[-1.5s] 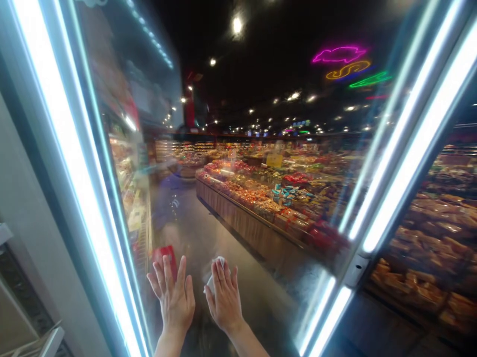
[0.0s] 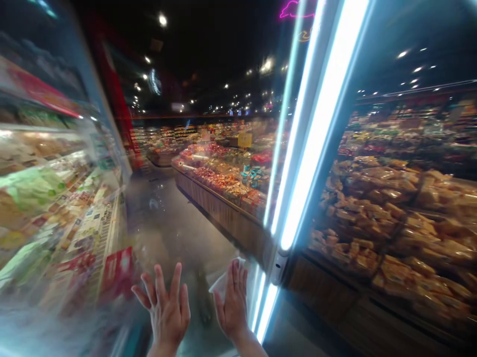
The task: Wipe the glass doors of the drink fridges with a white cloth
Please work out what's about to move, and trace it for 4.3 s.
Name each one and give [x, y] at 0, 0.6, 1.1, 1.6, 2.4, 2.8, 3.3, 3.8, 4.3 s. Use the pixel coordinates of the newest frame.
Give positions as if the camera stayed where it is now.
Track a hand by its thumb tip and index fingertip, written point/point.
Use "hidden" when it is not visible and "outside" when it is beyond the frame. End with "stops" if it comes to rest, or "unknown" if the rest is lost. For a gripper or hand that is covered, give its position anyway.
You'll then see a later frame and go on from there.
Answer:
white cloth: [227, 276] [176, 225] [9, 190] outside outside outside outside [206, 43] [20, 44]
left hand: [180, 285]/[177, 269] [114, 292]/[93, 279] [51, 261]/[10, 243] [0, 238]/outside outside [79, 126]/[38, 55] [150, 116]/[136, 52] [147, 127]/[134, 64] [4, 154]/outside
right hand: [225, 278]/[239, 258] [165, 257]/[156, 235] [55, 220]/outside outside outside [64, 17]/outside [193, 78]/outside [189, 145]/[205, 27] [67, 149]/outside

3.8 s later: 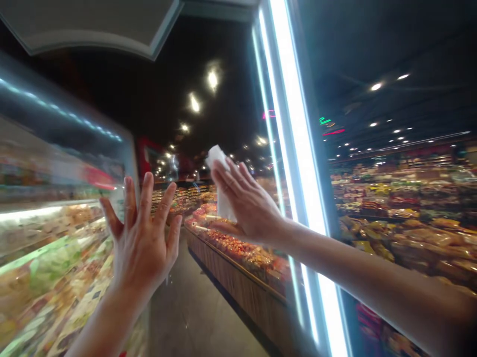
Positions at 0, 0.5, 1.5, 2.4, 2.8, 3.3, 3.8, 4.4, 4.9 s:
white cloth: [220, 171] [114, 182] outside [228, 298] [266, 338] [317, 291] [268, 315] outside outside
left hand: [176, 218]/[175, 184] [71, 246]/[60, 210] outside outside/[105, 348] outside/[199, 344] outside/[211, 332] outside/[162, 349] outside outside
right hand: [208, 231]/[219, 169] [114, 240]/[99, 175] [35, 301]/outside [196, 342]/[220, 295] outside/[263, 312] [278, 335]/[304, 292] outside/[260, 320] outside outside

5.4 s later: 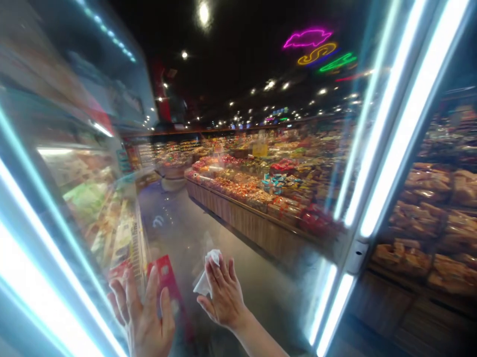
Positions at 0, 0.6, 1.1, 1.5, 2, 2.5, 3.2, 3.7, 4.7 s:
white cloth: [209, 269] [290, 236] [299, 236] [298, 230] [279, 176] [208, 196] [153, 192] [238, 218] [321, 150]
left hand: [164, 290]/[154, 272] [202, 270]/[199, 251] [246, 256]/[256, 234] [249, 252]/[262, 230] [207, 230]/[215, 202] [157, 209]/[152, 175] [129, 227]/[111, 193] [199, 266]/[198, 236] [247, 221]/[262, 193]
right hand: [199, 283]/[207, 254] [267, 260]/[285, 240] [287, 250]/[304, 225] [289, 242]/[305, 213] [259, 229]/[273, 187] [217, 225]/[196, 173] [175, 229]/[139, 181] [236, 257]/[229, 220] [300, 192]/[301, 157]

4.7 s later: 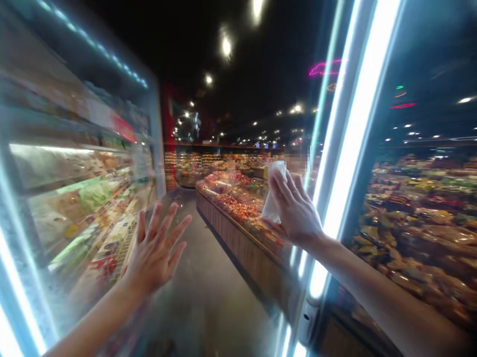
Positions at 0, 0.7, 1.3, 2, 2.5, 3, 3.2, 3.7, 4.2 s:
white cloth: [275, 185] [177, 164] [107, 194] [141, 212] [191, 224] [282, 245] [254, 251] [258, 248] [191, 240]
left hand: [184, 243]/[191, 218] [124, 212]/[122, 183] [82, 226]/[68, 198] [106, 237]/[93, 209] [155, 256]/[153, 229] [193, 269]/[194, 243] [195, 268]/[196, 241] [174, 264]/[168, 239] [123, 262]/[107, 239]
right hand: [250, 225]/[254, 189] [159, 216]/[160, 165] [93, 238]/[86, 193] [126, 248]/[128, 206] [184, 257]/[193, 221] [237, 263]/[264, 239] [238, 272]/[261, 244] [229, 272]/[251, 247] [165, 262]/[184, 236]

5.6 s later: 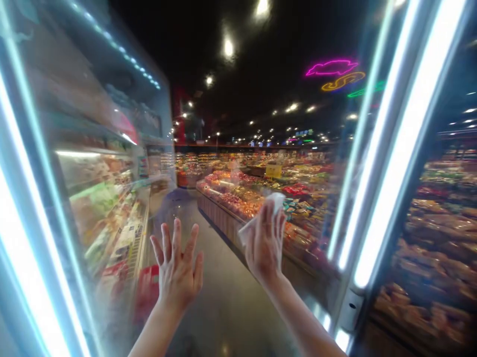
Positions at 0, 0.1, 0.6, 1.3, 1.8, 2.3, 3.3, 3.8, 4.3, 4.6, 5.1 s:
white cloth: [265, 213] [250, 218] [315, 221] [254, 210] [191, 215] [175, 204] [311, 191] [317, 196] [264, 191] [206, 198] [155, 202]
left hand: [197, 252]/[196, 229] [211, 249]/[213, 225] [258, 243]/[269, 218] [209, 241]/[211, 216] [158, 244]/[150, 220] [135, 250]/[123, 225] [242, 225]/[248, 199] [255, 224]/[264, 198] [195, 227]/[194, 202] [160, 231]/[154, 205] [134, 239]/[123, 213]
right hand: [251, 230]/[262, 209] [254, 232]/[261, 211] [296, 236]/[314, 216] [249, 229]/[260, 207] [187, 235]/[187, 212] [163, 230]/[160, 204] [291, 208]/[314, 184] [296, 212]/[323, 190] [243, 214]/[258, 189] [191, 225]/[194, 200] [152, 228]/[143, 203]

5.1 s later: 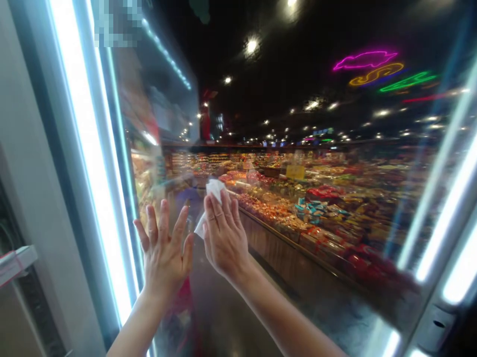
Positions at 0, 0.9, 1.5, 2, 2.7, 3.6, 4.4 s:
white cloth: [213, 199] [338, 211] [400, 242] [329, 270] [214, 276] [303, 280] [327, 290]
left hand: [188, 236]/[186, 209] [289, 239]/[305, 213] [352, 268]/[370, 242] [291, 281]/[304, 259] [188, 287]/[189, 264] [254, 296]/[260, 271] [295, 305]/[306, 280]
right hand: [207, 225]/[207, 199] [321, 229]/[345, 205] [365, 260]/[395, 240] [318, 287]/[329, 268] [219, 295]/[213, 277] [289, 299]/[296, 277] [323, 305]/[337, 283]

